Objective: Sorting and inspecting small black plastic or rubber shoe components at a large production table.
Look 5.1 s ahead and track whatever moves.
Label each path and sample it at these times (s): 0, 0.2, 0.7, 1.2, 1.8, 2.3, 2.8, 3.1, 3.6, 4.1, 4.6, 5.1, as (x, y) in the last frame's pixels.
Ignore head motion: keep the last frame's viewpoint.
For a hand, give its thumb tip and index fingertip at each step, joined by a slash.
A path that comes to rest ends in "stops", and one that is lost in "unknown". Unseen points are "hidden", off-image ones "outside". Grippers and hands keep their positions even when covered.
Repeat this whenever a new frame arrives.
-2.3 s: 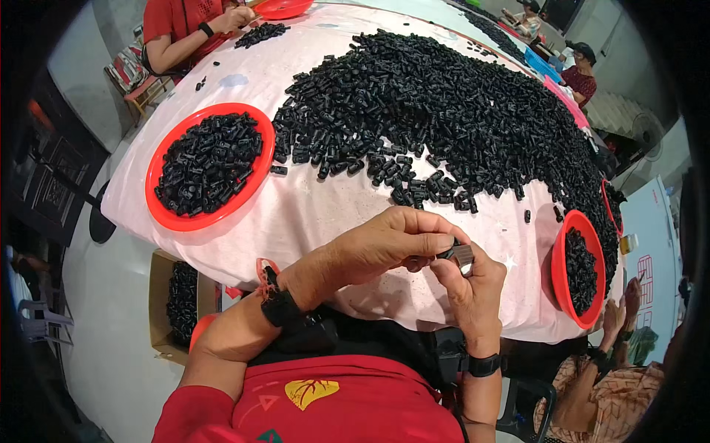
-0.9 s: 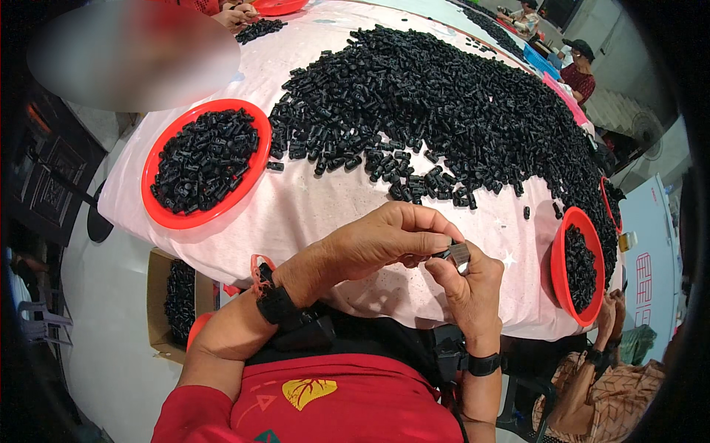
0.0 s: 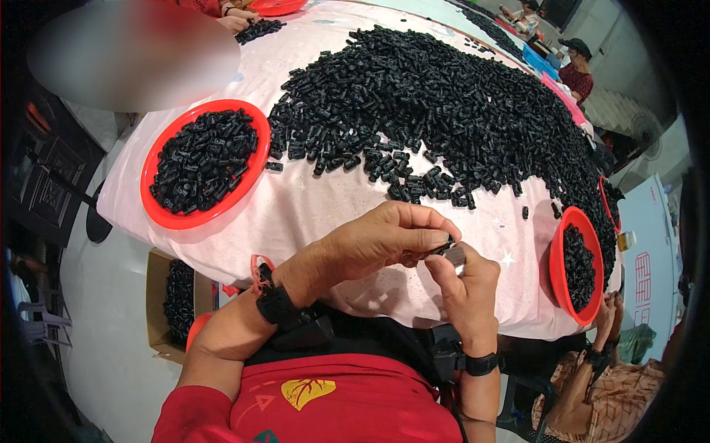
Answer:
small black plastic part: (443, 247) (440, 244) (443, 238) (446, 230) (445, 230) (448, 243) (446, 247) (448, 245) stops
white-handled trimming knife: (457, 260) (475, 263) (482, 259) (483, 264) (477, 282) (464, 254) (460, 256) (460, 257) (455, 258) (459, 256) stops
left hand: (445, 237)/(458, 237) (442, 234)/(453, 232) (447, 228)/(451, 231) (444, 227)/(455, 224) (440, 223)/(451, 226) (450, 237)/(462, 242) stops
right hand: (423, 260)/(435, 255) (442, 247)/(452, 243) (454, 242)/(450, 235) (450, 244)/(461, 231) (437, 256)/(455, 247) (430, 255)/(443, 251) (431, 255)/(438, 249) (432, 254)/(435, 247) (433, 254)/(433, 258) (428, 254)/(436, 249) (432, 253)/(440, 247) (432, 255)/(444, 249)

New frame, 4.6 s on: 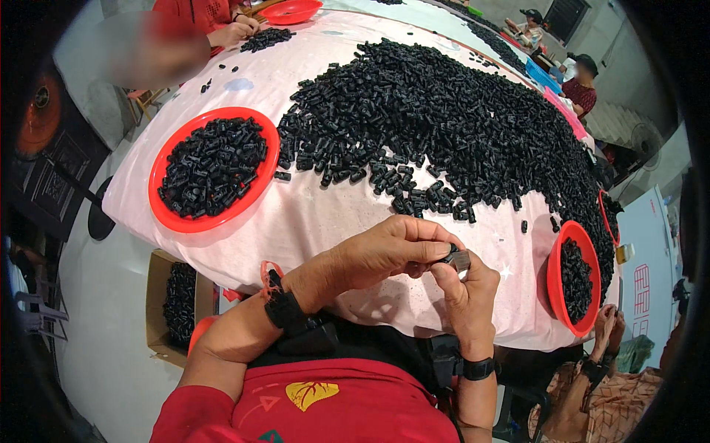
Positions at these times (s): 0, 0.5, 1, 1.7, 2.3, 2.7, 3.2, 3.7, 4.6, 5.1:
white-handled trimming knife: (460, 265) (463, 265) (460, 266) (462, 266) (457, 270) (463, 269) (477, 273) (481, 275) (463, 266) (461, 266)
left hand: (448, 247)/(461, 249) (448, 250)/(463, 251) (449, 250)/(462, 252) (448, 254)/(463, 253) (449, 253)/(463, 253) (444, 246)/(456, 244) (444, 242)/(449, 243) (446, 242)/(457, 241) (448, 250)/(460, 254) (447, 252)/(459, 255)
right hand: (433, 264)/(441, 258) (433, 266)/(445, 261) (432, 264)/(444, 256) (430, 267)/(443, 259) (427, 269)/(440, 265) (430, 269)/(441, 261) (450, 260)/(455, 246) (447, 259)/(458, 259) (433, 265)/(447, 267) (432, 267)/(443, 265)

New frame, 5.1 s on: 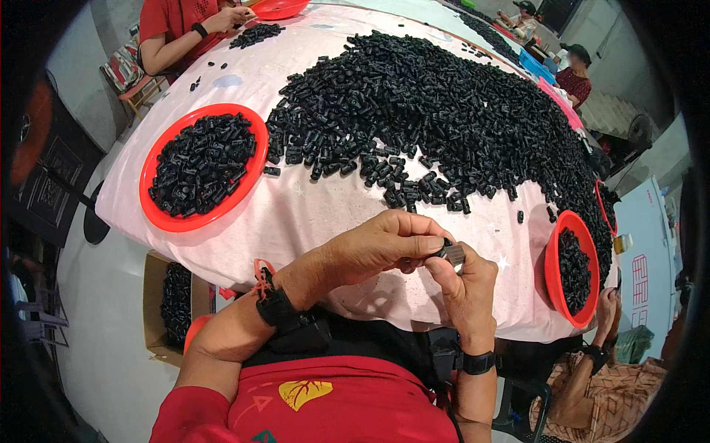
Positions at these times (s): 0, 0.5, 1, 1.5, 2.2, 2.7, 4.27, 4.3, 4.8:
right hand: (425, 260)/(438, 257) (424, 260)/(436, 260) (423, 261)/(434, 259) (425, 256)/(441, 259) (429, 260)/(451, 263) (425, 264)/(446, 268) (426, 261)/(434, 258) (427, 262)/(434, 258) (432, 260)/(444, 268)

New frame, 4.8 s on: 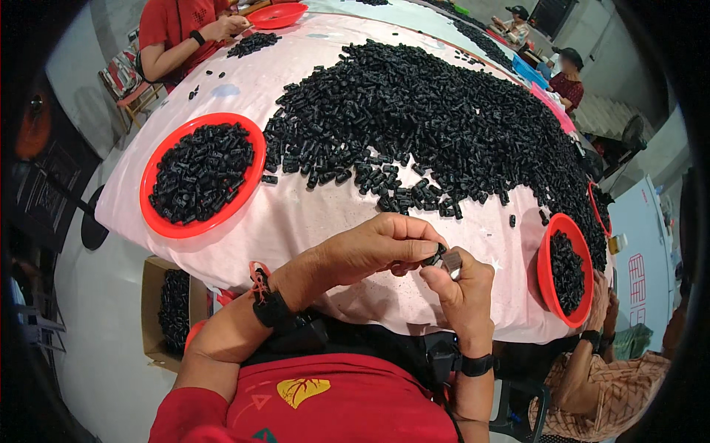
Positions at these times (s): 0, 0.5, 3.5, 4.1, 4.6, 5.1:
white-handled trimming knife: (453, 265) (488, 290) (346, 134) (340, 150) (341, 150) (339, 132)
left hand: (437, 248)/(444, 257) (432, 234)/(443, 240) (363, 145)/(373, 159) (352, 146)/(365, 158) (347, 149)/(361, 164) (352, 145)/(366, 160)
right hand: (424, 263)/(436, 271) (513, 253)/(502, 265) unknown

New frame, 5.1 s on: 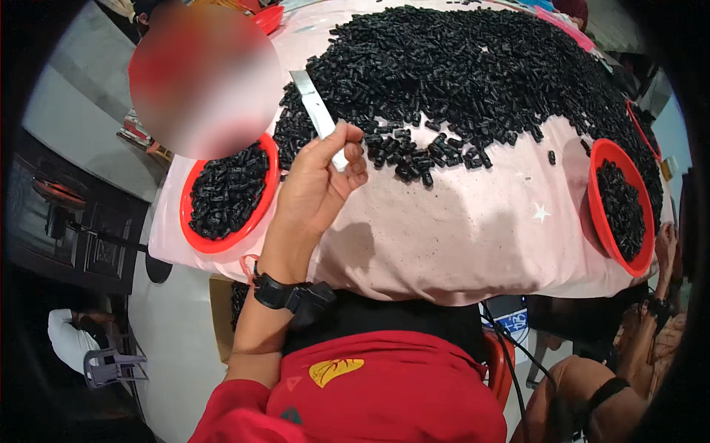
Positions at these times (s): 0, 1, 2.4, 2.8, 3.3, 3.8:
small black plastic part: hidden (478, 173) (446, 187) (447, 190) (455, 204) (457, 204)
white-handled trimming knife: (319, 117) (514, 148) (493, 195) (480, 207) (479, 213) (481, 213)
left hand: (338, 125)/(356, 134) (453, 178)/(457, 180) (435, 182)/(454, 185) (434, 180)/(461, 181) (443, 194)/(468, 196) (444, 194)/(466, 197)
right hand: (657, 306)/(664, 258) (509, 142)/(489, 137) (494, 189)/(475, 204) (480, 205)/(467, 218) (438, 225)/(464, 213) (437, 223)/(469, 214)

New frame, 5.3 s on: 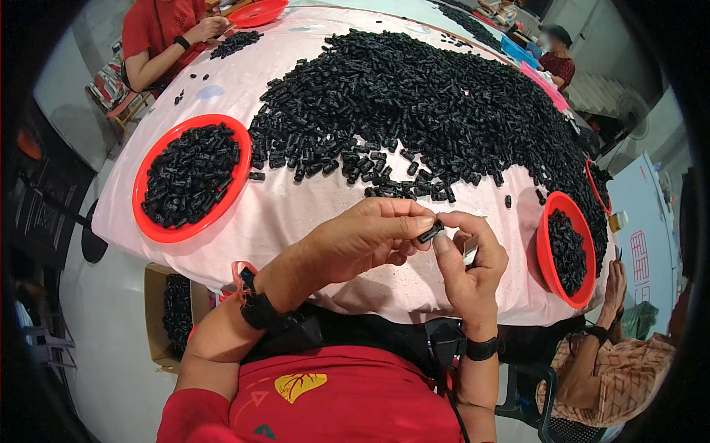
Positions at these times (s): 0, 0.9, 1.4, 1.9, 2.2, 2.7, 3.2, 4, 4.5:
small black plastic part: (430, 231) (431, 225) (434, 225) (434, 226) (434, 228) (431, 230) (431, 229) (427, 230) (433, 215)
white-handled trimming knife: (469, 250) (453, 241) (451, 238) (450, 238) (448, 240) (450, 242) (448, 240) (467, 245) (469, 243)
right hand: (437, 239)/(447, 224) (421, 242)/(437, 234) (416, 241)/(434, 232) (415, 243)/(436, 236) (414, 244)/(436, 240) (414, 246)/(435, 241) (413, 245)/(435, 238) (438, 234)/(447, 217) (437, 228)/(445, 222)

